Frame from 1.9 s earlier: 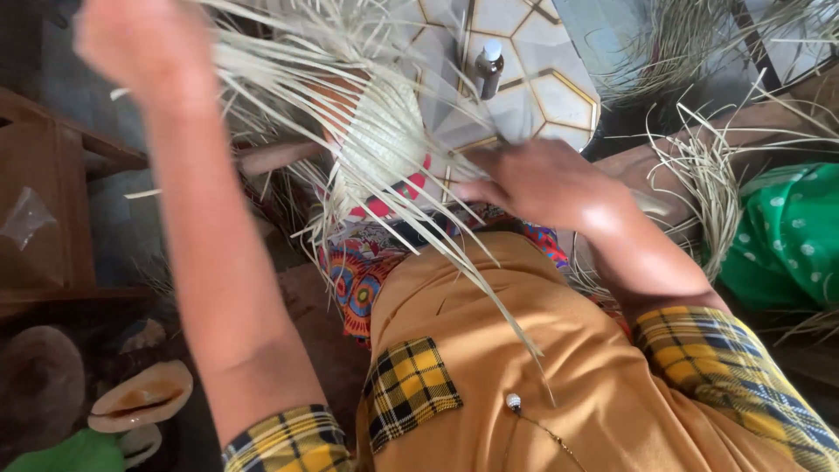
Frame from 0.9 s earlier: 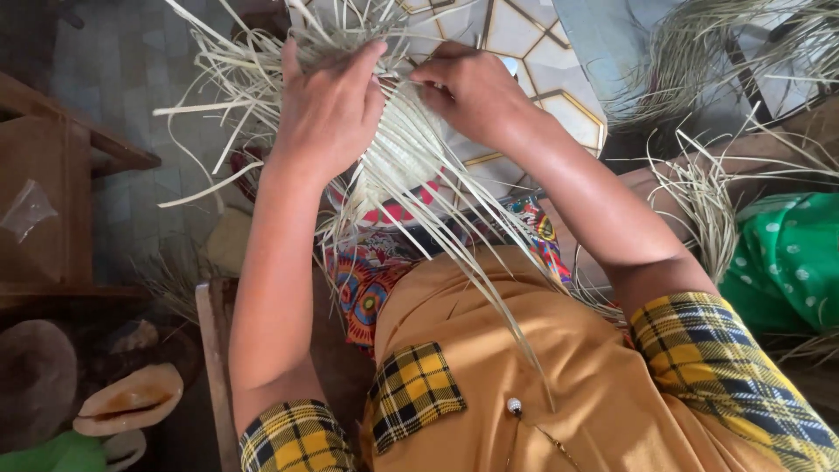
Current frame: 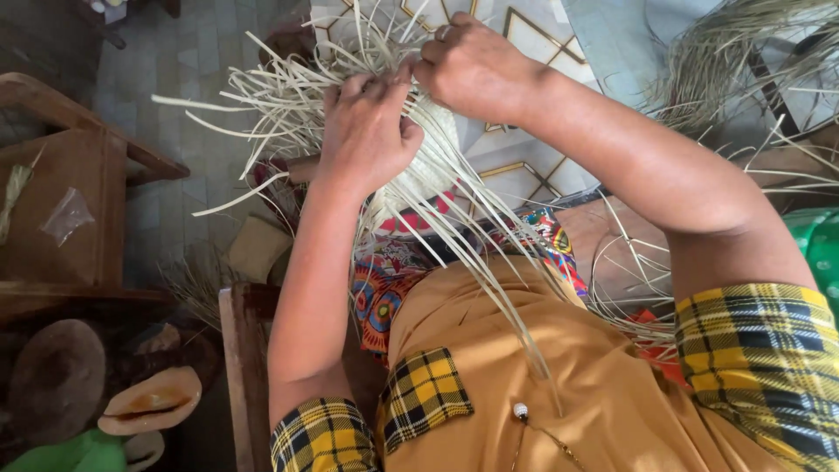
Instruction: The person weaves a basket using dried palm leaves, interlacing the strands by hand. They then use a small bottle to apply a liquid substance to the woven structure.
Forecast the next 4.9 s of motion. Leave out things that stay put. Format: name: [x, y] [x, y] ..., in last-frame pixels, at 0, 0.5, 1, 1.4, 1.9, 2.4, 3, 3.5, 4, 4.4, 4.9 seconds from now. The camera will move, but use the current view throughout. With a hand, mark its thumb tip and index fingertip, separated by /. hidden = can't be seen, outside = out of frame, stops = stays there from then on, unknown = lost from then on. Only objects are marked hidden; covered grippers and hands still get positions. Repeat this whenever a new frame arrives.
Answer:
partly woven palm-leaf basket: [417, 142] [412, 144] [406, 160] [369, 169] [356, 178] [365, 176] [404, 160] [421, 142] [433, 124] [420, 131] [450, 175]
left hand: [407, 123]/[408, 65] [407, 119]/[424, 85] [404, 110]/[400, 100] [374, 205]/[374, 204] [356, 210]/[366, 196] [364, 211]/[363, 213] [295, 264]/[286, 241] [377, 182]/[378, 172] [425, 135]/[440, 108] [348, 60]/[347, 48] [492, 109]/[497, 120]

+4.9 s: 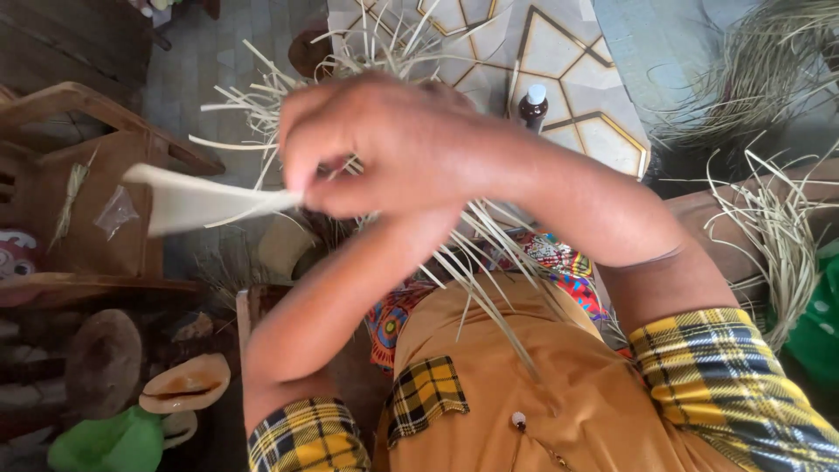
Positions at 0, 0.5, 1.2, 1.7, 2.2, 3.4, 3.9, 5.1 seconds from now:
partly woven palm-leaf basket: [419, 210] [432, 167] [394, 178] [395, 176] [379, 193] [386, 192] [393, 187] [391, 198]
left hand: [463, 142]/[468, 153] [394, 131]/[395, 135] [353, 111]/[347, 115] [383, 105]/[381, 111] [260, 209]/[268, 169] [330, 198]/[318, 191] [372, 137]/[370, 137] [324, 115]/[330, 126]
right hand: [308, 193]/[306, 204] [413, 118]/[408, 119] [393, 119]/[400, 121] [397, 124]/[403, 131] [376, 163]/[372, 167] [375, 140]/[382, 143] [381, 127]/[390, 116] [380, 163]/[384, 162]

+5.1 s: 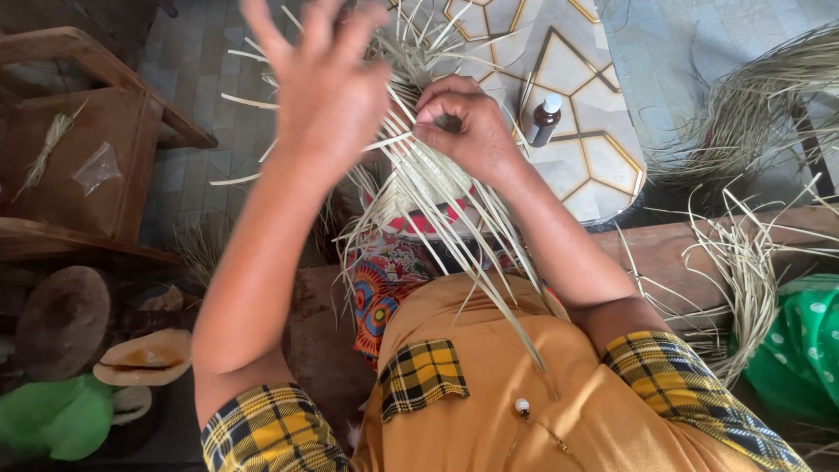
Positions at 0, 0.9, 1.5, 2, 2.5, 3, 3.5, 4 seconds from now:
partly woven palm-leaf basket: [419, 164] [412, 164] [412, 159] [412, 139] [410, 153] [408, 145] [421, 148] [418, 146]
left hand: [372, 71]/[378, 82] [408, 76]/[401, 84] [382, 149]/[370, 167] [386, 162]/[381, 183] [382, 165]/[377, 152] [376, 171]/[379, 159] [370, 174]/[372, 185] [339, 216]/[328, 206]
right hand: [412, 130]/[418, 129] [413, 130]/[415, 129] [399, 128]/[401, 119] [353, 88]/[354, 84] unknown

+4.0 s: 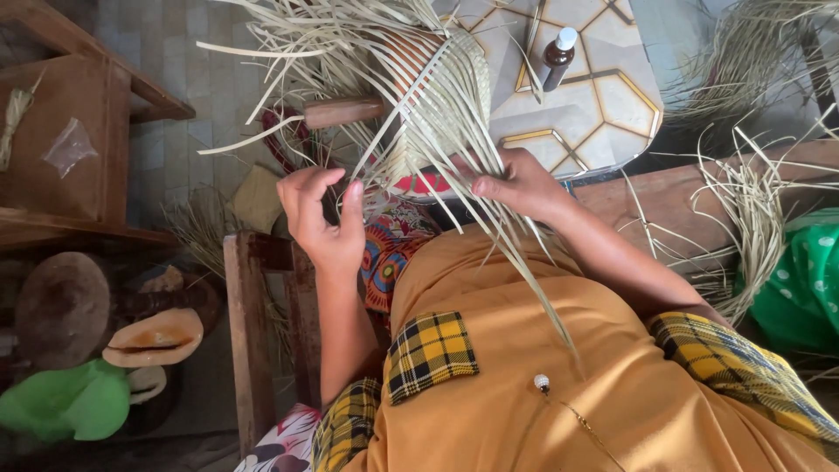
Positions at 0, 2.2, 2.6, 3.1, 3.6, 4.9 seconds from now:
partly woven palm-leaf basket: [435, 98] [462, 95] [456, 97] [451, 87] [445, 62] [439, 78]
small brown bottle with white cap: [557, 60] [557, 60] [557, 60] [565, 45] outside outside
right hand: [475, 189]/[459, 170] [455, 20]/[454, 20] outside [547, 63]/[556, 35] outside outside

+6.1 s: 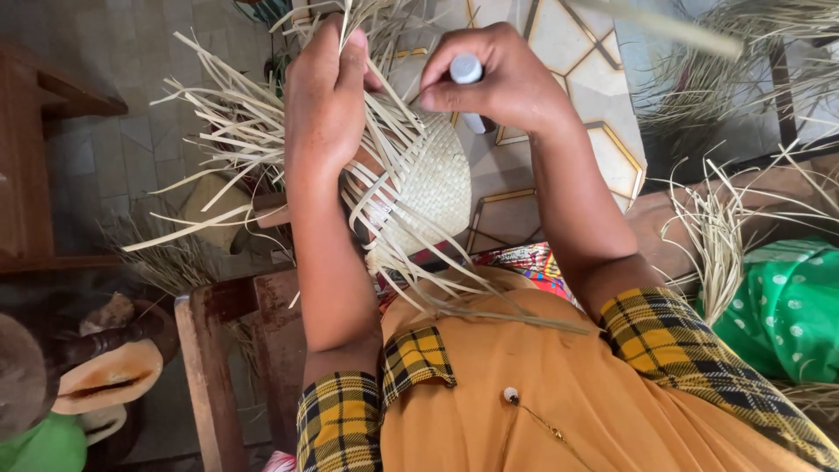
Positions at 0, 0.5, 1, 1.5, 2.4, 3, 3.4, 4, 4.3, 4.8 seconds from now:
partly woven palm-leaf basket: [417, 184] [420, 178] [420, 174] [425, 184] [432, 174] [422, 153] [421, 182] [420, 174] [417, 173] [425, 172]
small brown bottle with white cap: [472, 94] [467, 92] [460, 95] [443, 93] [456, 82] [422, 33] [467, 68] [467, 49] [469, 54] [474, 63]
left hand: [356, 34]/[367, 49] [337, 43]/[351, 57] [332, 36]/[351, 21] [337, 35]/[354, 52] [387, 11]/[387, 47] [409, 23]/[365, 12] outside [395, 6]/[398, 10] [389, 15]/outside [391, 11]/outside
right hand: [416, 99]/[425, 89] [418, 114]/[412, 108] [420, 112]/[415, 114] [416, 111]/[413, 110] [409, 120]/[409, 104] [366, 27]/[374, 26] outside/[451, 14] outside/[448, 5] [448, 119]/[428, 110] [469, 3]/outside

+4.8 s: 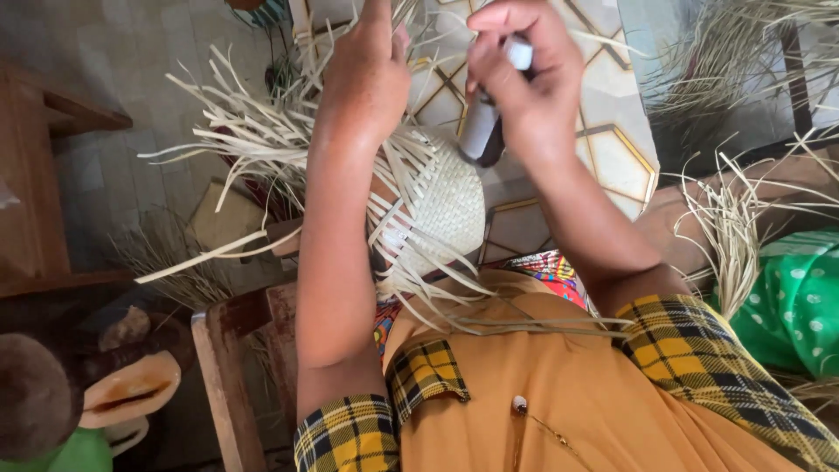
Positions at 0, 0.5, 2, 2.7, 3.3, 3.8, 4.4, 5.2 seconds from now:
partly woven palm-leaf basket: [435, 197] [436, 196] [427, 210] [428, 206] [425, 209] [422, 209] [421, 204] [426, 202]
small brown bottle with white cap: [490, 111] [450, 84] [492, 150] [479, 151] [489, 208] [492, 247] [478, 246] [497, 280]
left hand: [398, 39]/outside [390, 38]/[404, 29] [349, 81]/[371, 23] [349, 82]/[378, 47] [343, 87]/[371, 25] [342, 87]/[364, 14] [343, 92]/[371, 19] [338, 86]/outside
right hand: [482, 42]/[489, 24] outside/[454, 25] [502, 81]/[493, 88] [500, 101]/[468, 100] [512, 167]/[493, 164] [526, 213]/[504, 208] [519, 237]/[505, 219] [530, 291]/[519, 267]

